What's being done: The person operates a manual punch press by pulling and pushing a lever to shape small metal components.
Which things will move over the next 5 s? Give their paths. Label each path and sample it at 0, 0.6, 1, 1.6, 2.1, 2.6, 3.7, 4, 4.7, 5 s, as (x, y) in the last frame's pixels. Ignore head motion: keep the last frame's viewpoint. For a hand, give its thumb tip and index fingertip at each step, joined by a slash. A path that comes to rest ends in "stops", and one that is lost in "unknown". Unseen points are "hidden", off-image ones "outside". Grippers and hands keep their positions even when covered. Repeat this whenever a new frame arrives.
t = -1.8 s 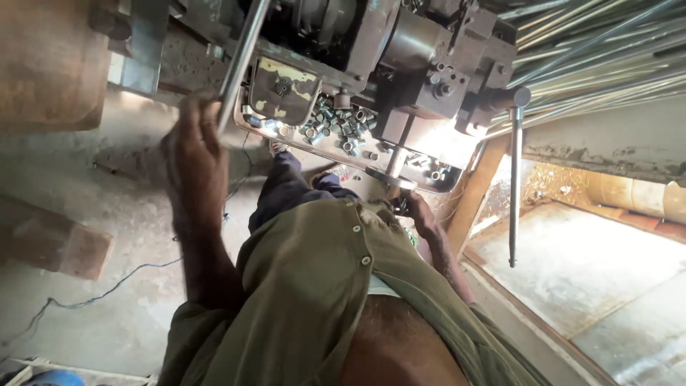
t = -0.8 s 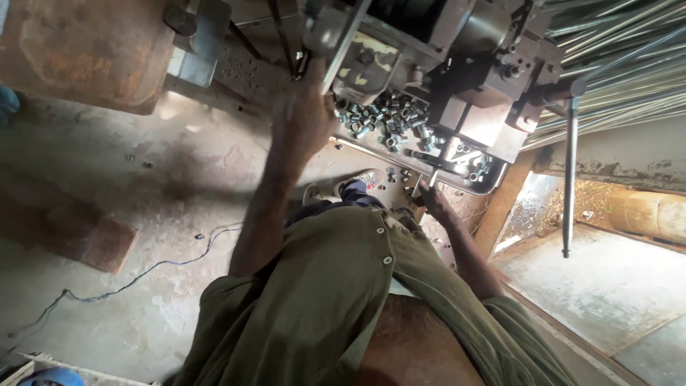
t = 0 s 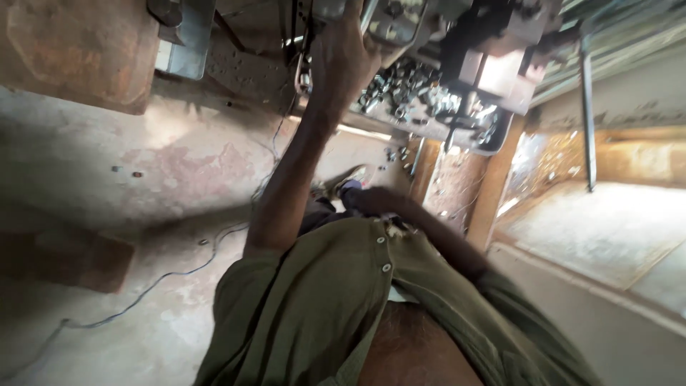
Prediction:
long steel lever with knob end: (369, 13) hidden hidden (510, 1) (495, 28) (404, 92) (457, 52) stops
right hand: (354, 186)/(359, 193) (382, 226)/(380, 220) (424, 238)/(419, 232) (471, 198)/(470, 194) (537, 88)/(540, 76) (445, 171)/(442, 162) (406, 130)/(399, 95) (445, 120)/(453, 88) (540, 128)/(603, 103) (500, 152)/(497, 142)

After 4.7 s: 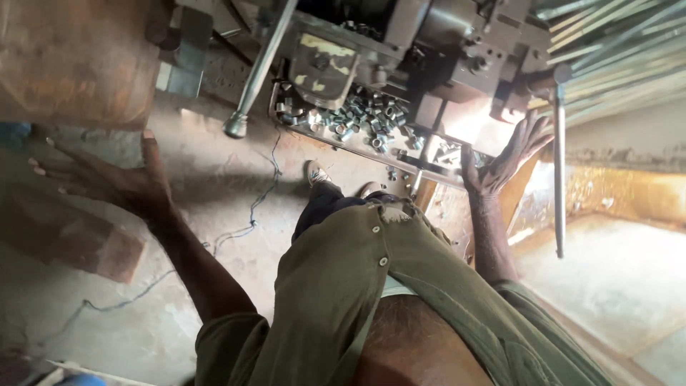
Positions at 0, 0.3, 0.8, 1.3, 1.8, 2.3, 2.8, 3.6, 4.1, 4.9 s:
long steel lever with knob end: (268, 51) (268, 51) (291, 78) (288, 41) (261, 40) (287, 38) (417, 100) stops
steel feed lever with round hub: (560, 166) (560, 166) (560, 166) (560, 166) (560, 166) (560, 166) (505, 159) (487, 166) (477, 170) (479, 68)
left hand: (150, 145)/(62, 151) (143, 143)/(130, 124) (270, 123)/(250, 116) (272, 122)/(250, 103) (266, 117)/(237, 90) (255, 113)/(232, 95) (455, 113)/(467, 87) outside outside (458, 252)/(483, 232)
right hand: (467, 145)/(522, 121) (438, 169)/(433, 158) (388, 101)/(392, 79) (397, 97)/(398, 88) (379, 97)/(373, 87) (509, 132)/(523, 121) (478, 160)/(483, 167) (449, 177)/(455, 178) (422, 145)/(432, 145) (461, 75)/(474, 70)

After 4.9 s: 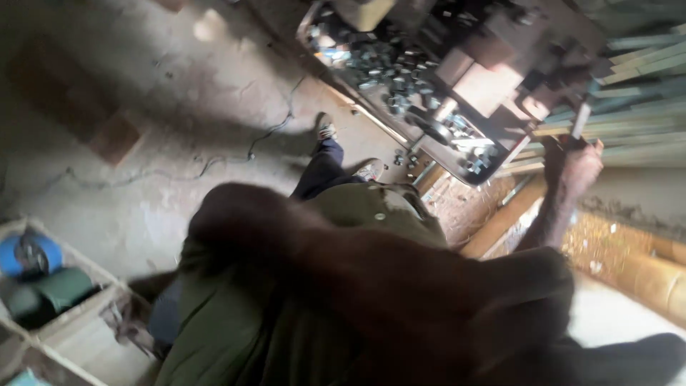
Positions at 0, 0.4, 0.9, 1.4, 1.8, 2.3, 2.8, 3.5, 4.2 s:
long steel lever with knob end: (508, 94) (508, 94) (508, 94) outside outside outside outside outside outside
steel feed lever with round hub: (573, 139) (609, 148) (628, 176) (621, 174) (614, 184) (618, 175) (624, 176) (623, 170) (630, 165)
left hand: (455, 270)/(498, 261) (443, 186)/(471, 173) outside outside outside outside outside outside outside
right hand: (548, 139)/(565, 142) (591, 147)/(589, 151) (604, 176)/(629, 177) (601, 163)/(595, 180) (599, 170)/(597, 190) (601, 161)/(605, 181) (604, 162)/(609, 185) (603, 156)/(609, 175) (612, 147)/(615, 158)

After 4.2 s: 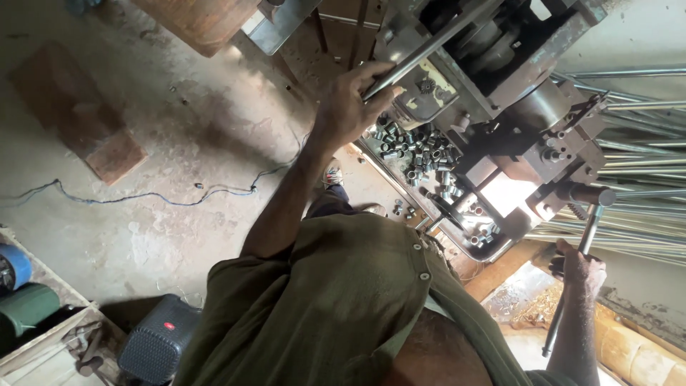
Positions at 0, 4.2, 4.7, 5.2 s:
right hand: (561, 243)/(563, 251) (568, 294)/(547, 291) (568, 296)/(545, 293) (570, 293)/(540, 297)

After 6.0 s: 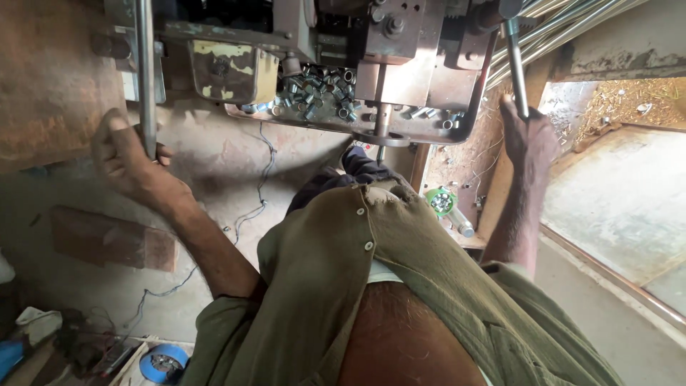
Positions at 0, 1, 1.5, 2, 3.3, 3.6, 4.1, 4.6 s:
long steel lever with knob end: (146, 59) (127, 43) (134, 13) outside (65, 8) (66, 10) (66, 6) (67, 4)
left hand: (115, 123)/(125, 118) (38, 172)/(0, 153) (21, 139)/(45, 119) (15, 136)/(45, 132) outside outside outside outside
right hand: (509, 101)/(519, 124) (470, 143)/(471, 141) (376, 155)/(379, 154) (364, 144)/(367, 149) (351, 160)/(349, 158) (383, 173)/(375, 174) (369, 167)/(363, 171) (405, 160)/(399, 161)

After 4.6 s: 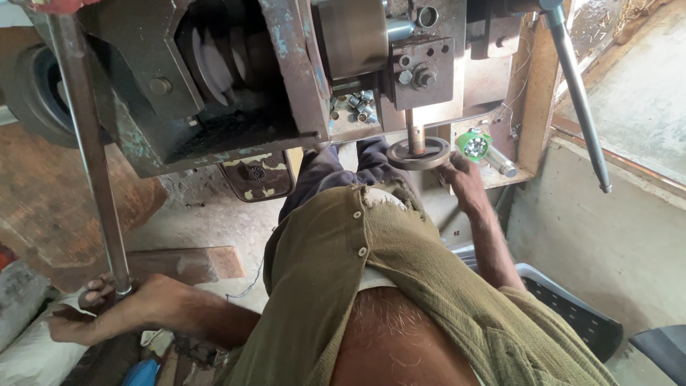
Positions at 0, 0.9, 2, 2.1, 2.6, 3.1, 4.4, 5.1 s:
long steel lever with knob end: (92, 152) (94, 154) (112, 153) (109, 150) (105, 151) (113, 150) (123, 148) (97, 154)
left hand: (50, 327)/(78, 306) (55, 330)/(83, 303) (49, 321)/(76, 298) (49, 323)/(80, 300) (46, 322)/(81, 301) (70, 319)/(79, 290) (93, 314)/(106, 290) (55, 330)/(75, 300)
right hand: (440, 165)/(434, 164) (446, 166)/(420, 170) (460, 152)/(450, 156) (461, 151)/(451, 155) (393, 161)/(391, 163) (409, 168)/(406, 167) (408, 155)/(398, 148) (407, 168)/(404, 157)

